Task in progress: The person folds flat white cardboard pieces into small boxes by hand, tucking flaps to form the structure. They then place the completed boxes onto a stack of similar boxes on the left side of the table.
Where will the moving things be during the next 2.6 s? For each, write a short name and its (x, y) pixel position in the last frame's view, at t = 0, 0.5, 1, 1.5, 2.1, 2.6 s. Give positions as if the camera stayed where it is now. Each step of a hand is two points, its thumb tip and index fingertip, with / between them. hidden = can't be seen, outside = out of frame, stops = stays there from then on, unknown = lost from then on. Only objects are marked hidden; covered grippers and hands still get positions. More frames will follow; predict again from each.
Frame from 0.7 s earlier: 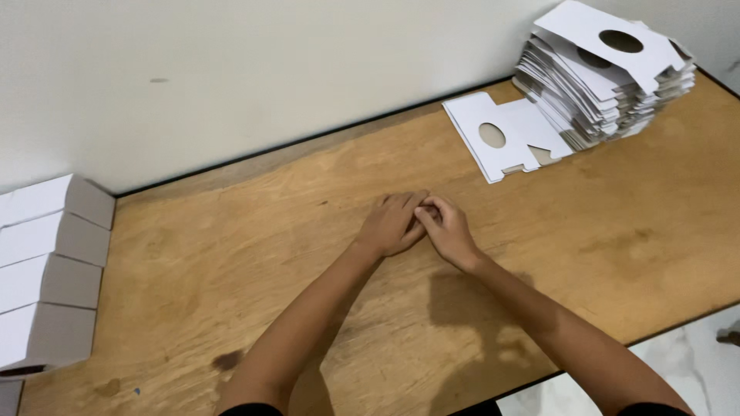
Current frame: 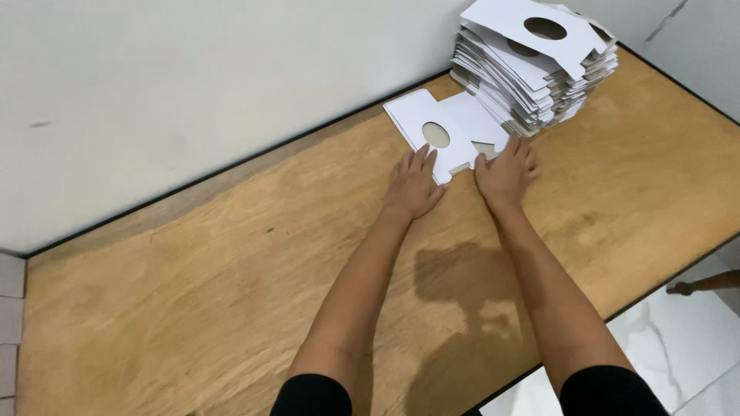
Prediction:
white cardboard box blank with oval hole: (449, 132) (442, 131) (440, 117) (407, 147) (222, 260) (245, 263)
left hand: (446, 184)/(435, 153) (450, 178)/(435, 151) (445, 175)/(427, 143) (395, 218)/(380, 182) (270, 326)/(211, 304) (259, 342)/(245, 298)
right hand: (481, 157)/(514, 134) (482, 156)/(515, 133) (504, 143)/(514, 133) (442, 186)/(436, 165) (298, 266)/(296, 275) (303, 280)/(305, 266)

